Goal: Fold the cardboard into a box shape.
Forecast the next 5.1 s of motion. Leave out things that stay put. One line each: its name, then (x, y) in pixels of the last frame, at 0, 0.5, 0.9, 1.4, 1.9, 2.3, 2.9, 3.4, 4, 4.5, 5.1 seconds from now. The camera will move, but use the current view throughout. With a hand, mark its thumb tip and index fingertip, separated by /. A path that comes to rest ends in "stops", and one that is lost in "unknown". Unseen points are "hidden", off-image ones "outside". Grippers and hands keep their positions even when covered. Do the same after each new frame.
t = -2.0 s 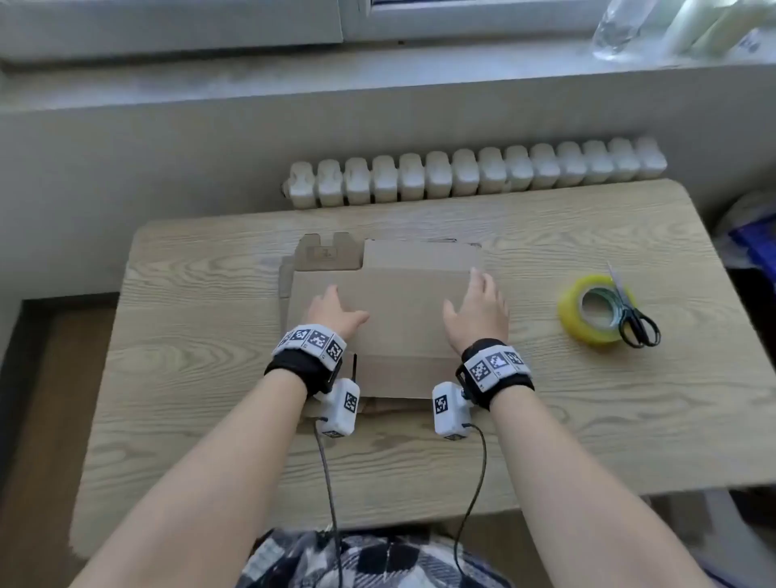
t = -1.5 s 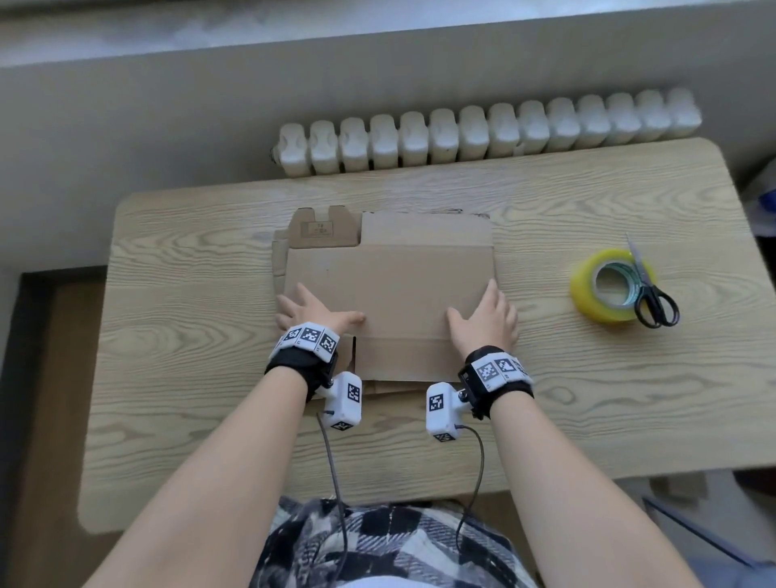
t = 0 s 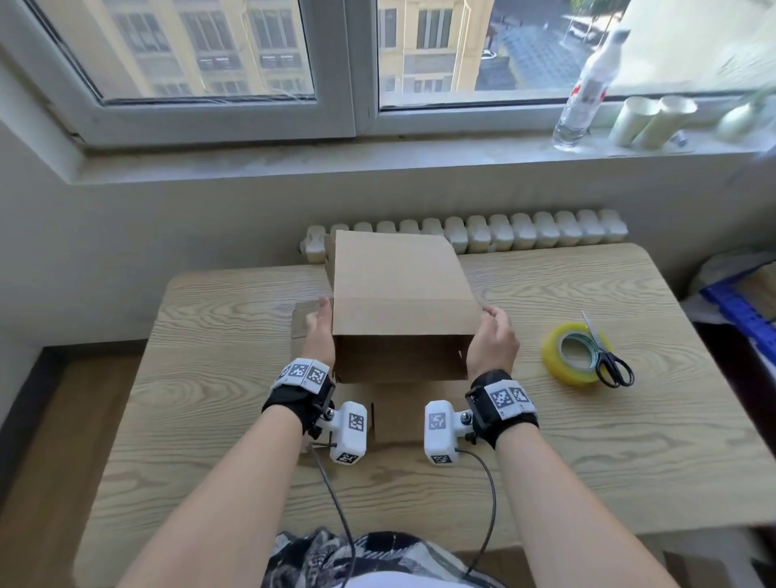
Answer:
brown cardboard box: (400, 303) (394, 290) (399, 263) (403, 288) (396, 292) (395, 293) (398, 295) (394, 286) (399, 282) (405, 282) (416, 288)
left hand: (320, 289)/(324, 305) (332, 299)/(337, 293) (322, 236)/(303, 229) (343, 269)/(340, 247) (360, 297)/(344, 263) (355, 291)/(342, 264) (347, 286)/(328, 256) (342, 276)/(327, 253) (350, 266)/(322, 236) (394, 279)/(379, 249) (396, 315)/(377, 260)
right hand: (490, 316)/(483, 306) (474, 310)/(489, 269) (498, 244)/(485, 226) (474, 274)/(481, 252) (427, 297)/(452, 276) (428, 307)/(449, 289) (445, 294)/(466, 272) (442, 280)/(480, 221) (439, 278)/(447, 256) (433, 278)/(449, 256) (452, 280)/(485, 252)

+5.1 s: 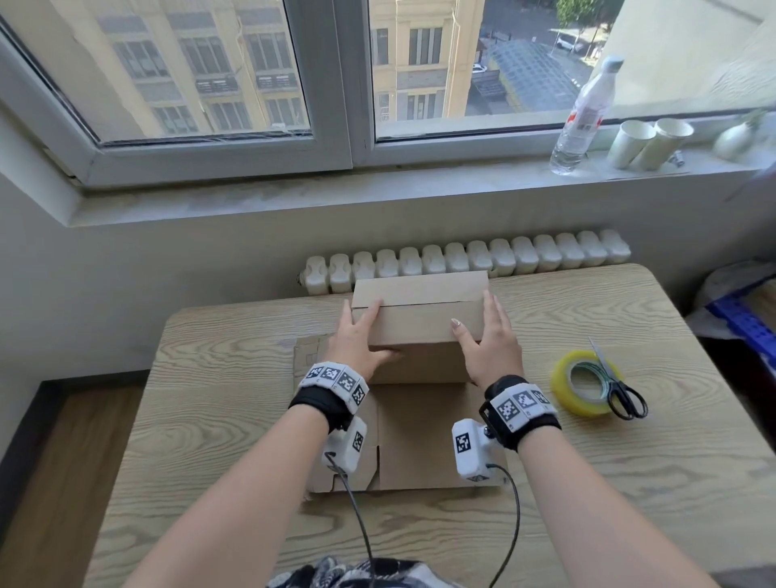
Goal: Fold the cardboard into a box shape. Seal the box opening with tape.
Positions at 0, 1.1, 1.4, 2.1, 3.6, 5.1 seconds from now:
brown cardboard box: (420, 327) (409, 355) (398, 361) (391, 363) (398, 359) (401, 378)
yellow packing tape roll: (584, 383) (584, 383) (584, 383) (584, 383) (510, 353) (399, 351)
left hand: (401, 356)/(379, 299) (397, 384)/(366, 335) (389, 355)/(368, 322) (436, 355)/(429, 320) (423, 348)/(421, 316) (405, 289)/(395, 316)
right hand: (457, 320)/(489, 289) (448, 349)/(479, 316) (434, 370)/(454, 338) (448, 374)/(452, 341) (527, 325)/(527, 350) (409, 316)/(399, 321)

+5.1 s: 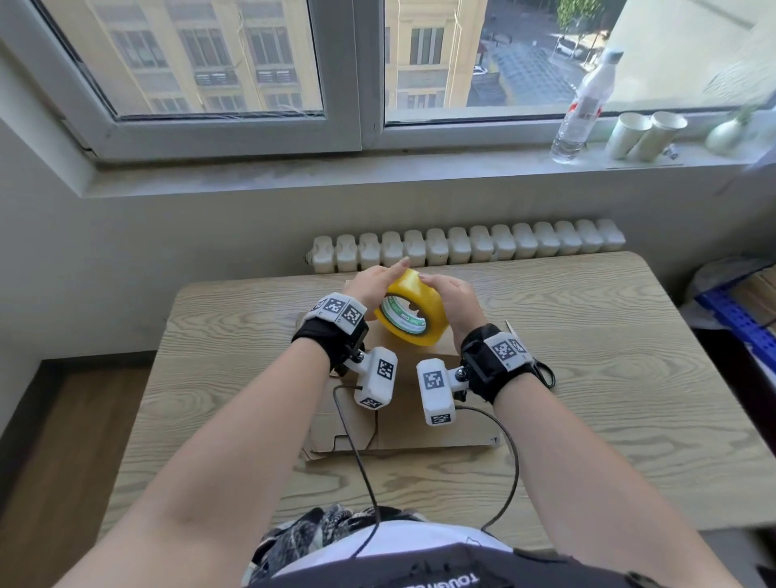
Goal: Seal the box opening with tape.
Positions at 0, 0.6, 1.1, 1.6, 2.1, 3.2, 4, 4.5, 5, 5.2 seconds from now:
yellow packing tape roll: (411, 308) (411, 301) (410, 302) (415, 303) (419, 301) (450, 308) stops
left hand: (417, 252)/(405, 283) (412, 251)/(403, 269) (394, 266)/(399, 272) (411, 264)/(412, 278) (412, 260)/(413, 277) (467, 270)/(458, 281) (474, 274)/(464, 281) (479, 276)/(469, 284) (470, 272)/(459, 282) (470, 273)/(459, 282)
right hand: (420, 280)/(410, 284) (425, 278)/(415, 275) (429, 278)/(418, 277) (410, 279)/(422, 276) (423, 271)/(435, 274) (477, 281)/(479, 287) (485, 285)/(492, 292) (487, 293)/(495, 304) (474, 284)/(490, 297) (481, 287)/(487, 293)

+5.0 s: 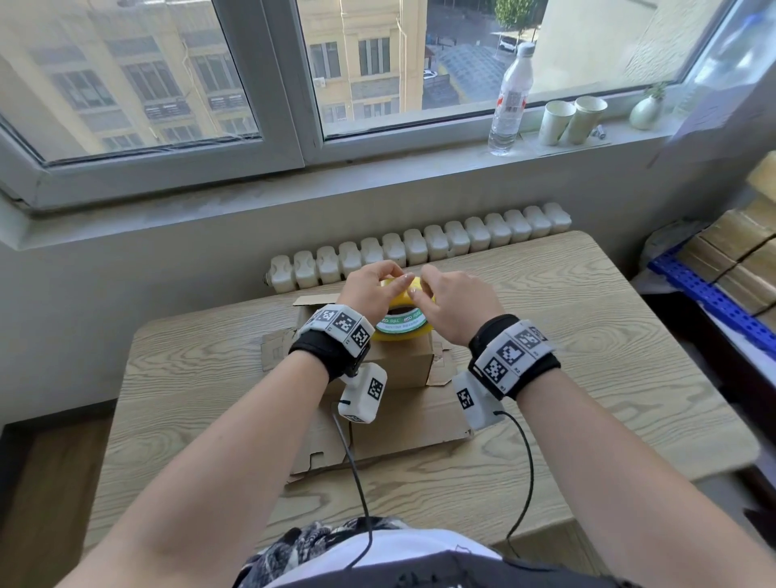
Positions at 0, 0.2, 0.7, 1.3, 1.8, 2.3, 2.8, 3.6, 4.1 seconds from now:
yellow packing tape roll: (401, 310) (401, 311) (402, 312) (373, 309) (357, 316) (333, 326) (327, 317) (382, 299) (363, 297)
left hand: (411, 272)/(403, 284) (411, 274)/(403, 284) (407, 277)/(402, 284) (353, 279)/(360, 278) (373, 292)/(339, 277) (313, 282)/(305, 294) (283, 263)/(287, 282) (328, 278)/(336, 289) (321, 310)/(328, 317)
right hand: (414, 284)/(431, 294) (421, 286)/(429, 290) (434, 285)/(438, 294) (451, 268)/(444, 283) (362, 258)/(364, 270) (297, 274)/(316, 285) (322, 291)/(351, 312) (361, 268)/(396, 286) (320, 297)/(365, 290)

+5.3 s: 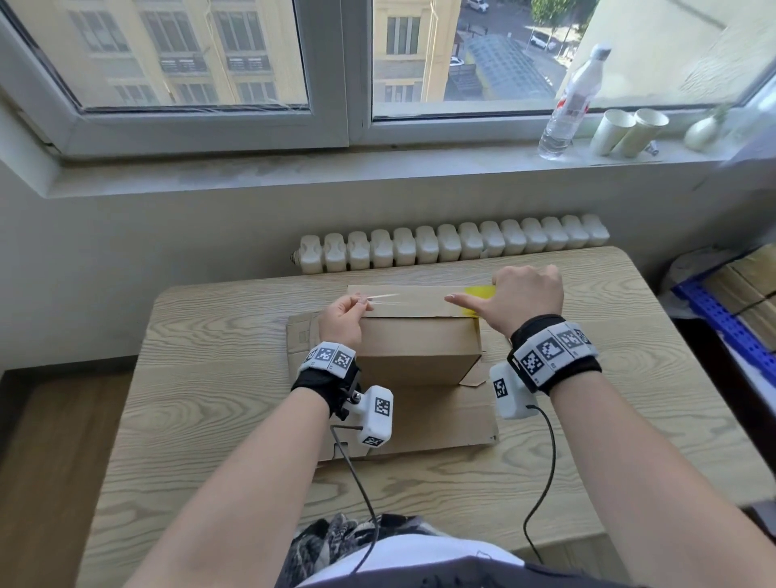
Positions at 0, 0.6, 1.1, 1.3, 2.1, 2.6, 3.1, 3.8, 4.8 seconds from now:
yellow packing tape roll: (487, 299) (501, 306) (507, 305) (507, 314) (497, 300) (500, 311) (505, 301) (509, 303) (537, 309)
left hand: (362, 300)/(371, 309) (375, 304)/(386, 312) (371, 293)/(380, 302) (377, 290)/(384, 300) (377, 287)/(385, 302) (383, 300)/(392, 311) (368, 303)/(376, 313) (361, 307)/(366, 299) (351, 309)/(366, 316)
right hand: (446, 293)/(504, 306) (482, 289)/(522, 313) (491, 285)/(523, 311) (496, 291)/(523, 321) (501, 275)/(518, 308) (509, 281)/(516, 321) (476, 289)/(527, 297) (472, 291)/(526, 316) (474, 300)/(524, 295)

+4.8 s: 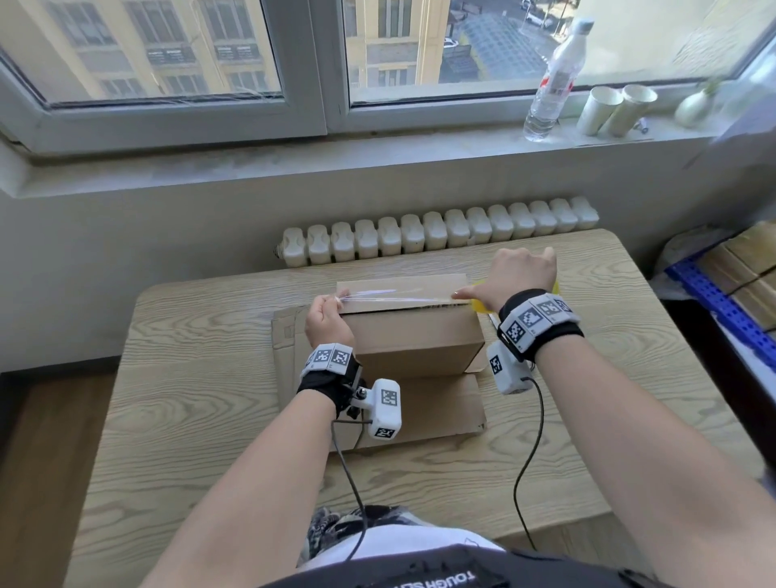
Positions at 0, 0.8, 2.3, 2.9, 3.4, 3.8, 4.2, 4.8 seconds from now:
yellow packing tape roll: (515, 297) (524, 272) (522, 277) (524, 276) (484, 294) (495, 293) (505, 286) (503, 309)
left hand: (328, 302)/(343, 310) (336, 294)/(331, 306) (327, 310)/(331, 329) (325, 319)/(315, 322) (376, 294)/(365, 271) (375, 293)/(364, 271) (374, 293)/(361, 272) (369, 295)/(357, 273)
right hand: (452, 290)/(503, 283) (441, 295)/(470, 291) (452, 296)/(468, 302) (453, 297)/(471, 302) (449, 296)/(493, 299) (465, 292)/(512, 300) (470, 284)/(522, 282) (468, 298)/(512, 293)

